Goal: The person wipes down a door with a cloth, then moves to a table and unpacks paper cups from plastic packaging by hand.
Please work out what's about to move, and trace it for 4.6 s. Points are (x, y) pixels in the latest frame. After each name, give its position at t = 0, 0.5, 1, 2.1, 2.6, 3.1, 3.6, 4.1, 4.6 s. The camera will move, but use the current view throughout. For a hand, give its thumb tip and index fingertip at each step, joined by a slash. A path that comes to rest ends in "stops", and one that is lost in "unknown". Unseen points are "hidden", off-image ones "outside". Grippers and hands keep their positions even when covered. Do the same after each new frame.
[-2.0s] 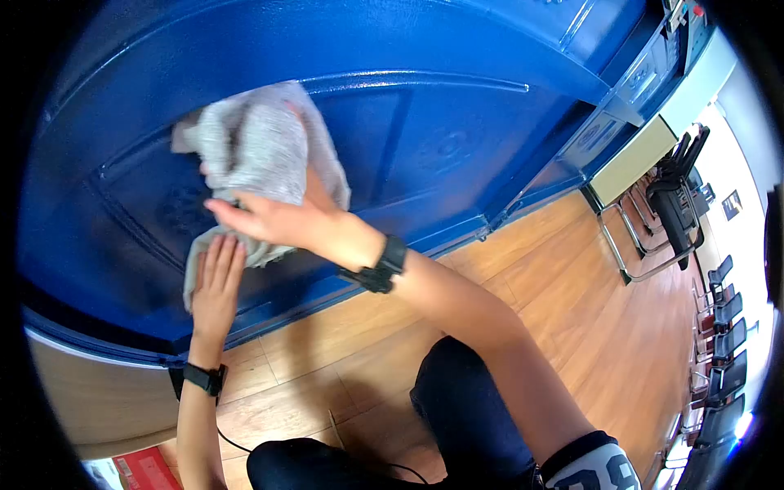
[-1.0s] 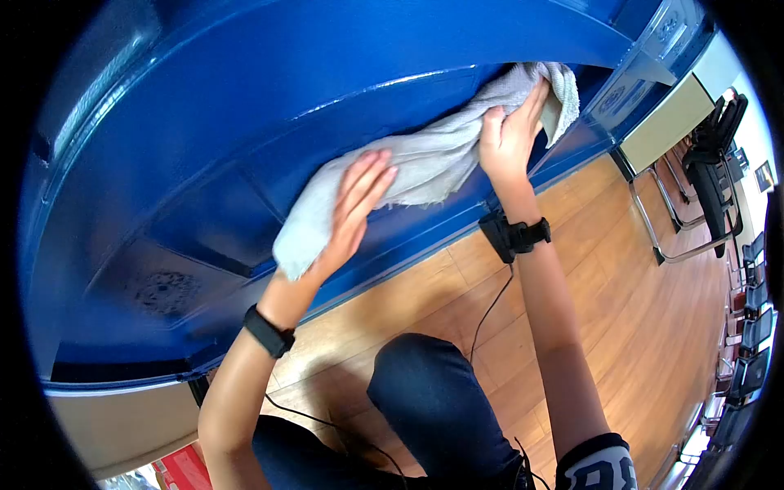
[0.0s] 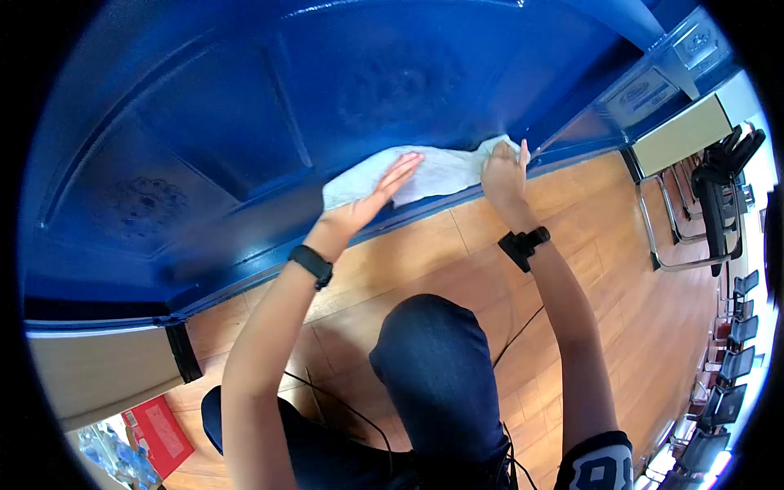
grey cleaning cloth: (435, 171) (547, 101) (532, 138) (442, 202) (360, 233) (268, 271) (213, 298) (214, 296) (280, 268)
left hand: (370, 172)/(410, 154) (474, 102)/(510, 84) (484, 142)/(515, 126) (406, 220)/(425, 201) (309, 256)/(333, 238) (237, 287)/(252, 270) (190, 318)/(198, 294) (202, 325)/(198, 293) (259, 275)/(258, 259)
right hand: (489, 159)/(499, 149) (606, 46)/(641, 36) (563, 91)/(582, 68) (464, 190)/(483, 170) (378, 227)/(404, 202) (293, 279)/(301, 267) (243, 299)/(220, 287) (240, 294)/(227, 287) (311, 256)/(299, 251)

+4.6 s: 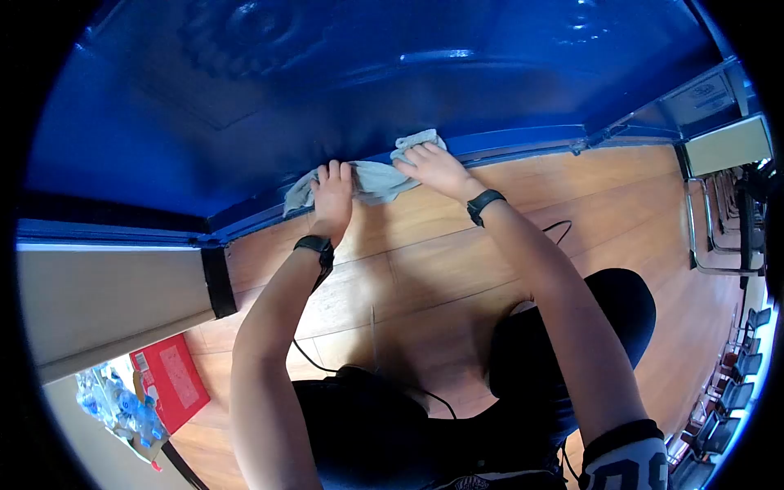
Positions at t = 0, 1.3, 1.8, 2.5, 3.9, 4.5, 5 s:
grey cleaning cloth: (371, 179) (439, 13) (427, 108) (477, 260) hidden hidden hidden
left hand: (341, 187)/(343, 167) (417, 97)/(440, 47) (401, 158)/(422, 122) (446, 280)/(459, 230) unknown
right hand: (414, 169)/(400, 161) (438, 71)/(424, 44) (432, 134)/(417, 121) (485, 264)/(458, 238) unknown

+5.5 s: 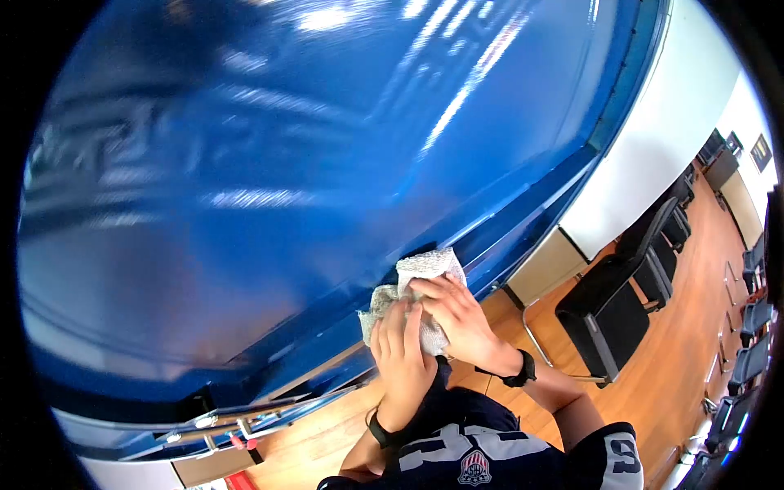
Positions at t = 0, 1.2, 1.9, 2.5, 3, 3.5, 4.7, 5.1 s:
grey cleaning cloth: (416, 292) (595, 161) (447, 277) (252, 387) (234, 242) (613, 44) hidden hidden
left hand: (416, 344)/(415, 305) (604, 185)/(603, 154) (458, 321)/(437, 282) (269, 418)/(237, 415) (275, 353)/(217, 341) (599, 118)/(616, 73) (376, 88)/outside unknown
right hand: (429, 325)/(421, 305) (603, 174)/(601, 155) (458, 297)/(444, 276) (262, 413)/(229, 401) (272, 316)/(195, 180) (615, 54)/(642, 13) unknown

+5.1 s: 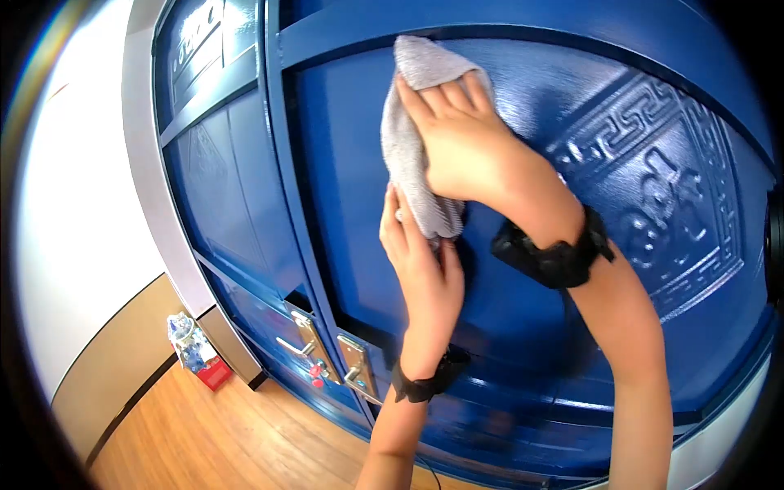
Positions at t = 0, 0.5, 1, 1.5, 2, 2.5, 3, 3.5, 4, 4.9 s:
grey cleaning cloth: (416, 132) (311, 167) (411, 228) (733, 263) (755, 329) (685, 402) (573, 396) (406, 345) (499, 385) (694, 415)
left hand: (437, 240)/(403, 191) (373, 241)/(335, 222) (547, 302)/(469, 267) (721, 338)/(732, 303) (731, 380)/(743, 358) (661, 439)/(676, 417) (543, 435)/(553, 414) (427, 404)/(411, 378) (493, 440)/(501, 411) (678, 438)/(682, 430)
right hand: (420, 146)/(406, 77) (316, 145)/(309, 128) (384, 214)/(361, 199) (738, 249)/(736, 214) unknown

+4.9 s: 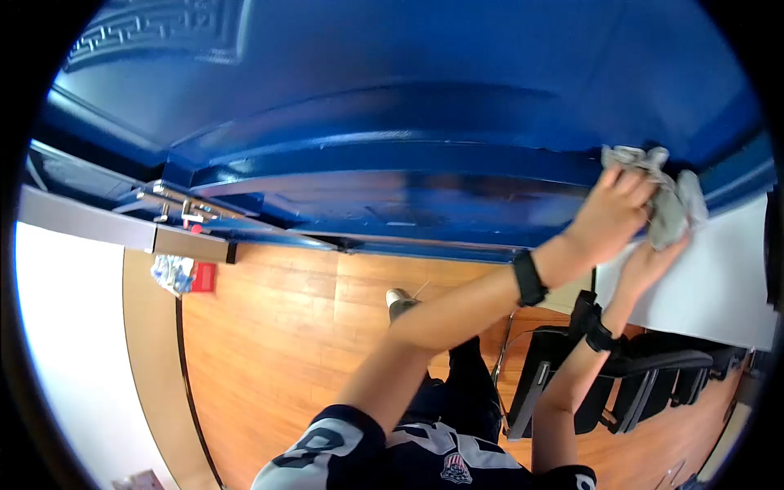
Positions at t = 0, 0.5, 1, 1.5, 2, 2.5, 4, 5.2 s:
grey cleaning cloth: (659, 190) (529, 206) (294, 192) (306, 217) (343, 225) (476, 236) (350, 233) (528, 248)
left hand: (633, 227)/(638, 213) (510, 233)/(516, 225) (294, 220)/(292, 211) (311, 244)/(310, 232) (335, 246)/(336, 238) (453, 253)/(465, 242) (333, 245)/(337, 231) (504, 252)/(521, 245)
right hand: (658, 221)/(682, 213) (519, 219)/(544, 202) (294, 203)/(289, 176) (309, 230)/(308, 226) (347, 238)/(341, 228) (476, 246)/(479, 237) (339, 243)/(346, 228) (521, 255)/(529, 245)

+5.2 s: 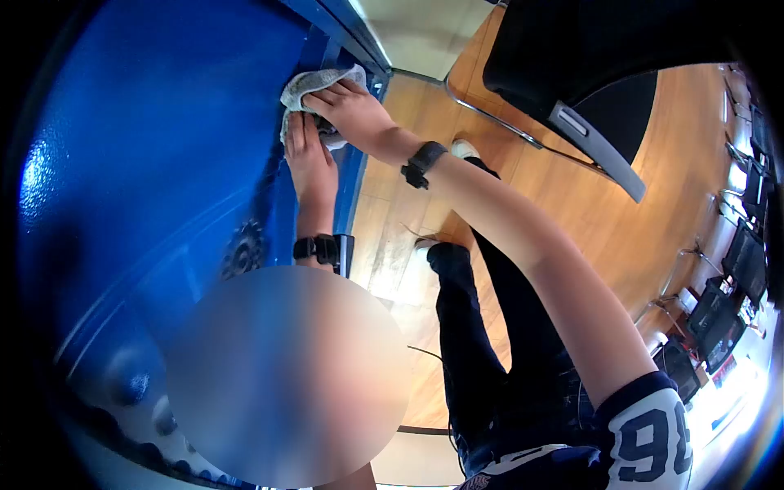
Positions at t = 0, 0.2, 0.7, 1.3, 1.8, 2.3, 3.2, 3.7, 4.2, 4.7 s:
grey cleaning cloth: (316, 100) (319, 94) (302, 198) (403, 325) (555, 211) (619, 173) (557, 137) (546, 127) (568, 141) (621, 192)
left hand: (320, 145)/(308, 114) (318, 133)/(307, 102) (311, 232)/(293, 213) (401, 351)/(394, 339) (529, 233)/(523, 218) (606, 188)/(594, 182) (535, 151)/(521, 147) (528, 140)/(518, 138) (573, 162)/(576, 143) (634, 215)/(631, 208)
right hand: (325, 117)/(306, 102) (320, 109)/(305, 94) (302, 224)/(293, 212) (405, 337)/(389, 328) (570, 226)/(565, 199) (621, 186)/(625, 156) (557, 144)/(577, 104) (547, 139)/(569, 103) (580, 162)/(586, 118) (629, 199)/(631, 165)

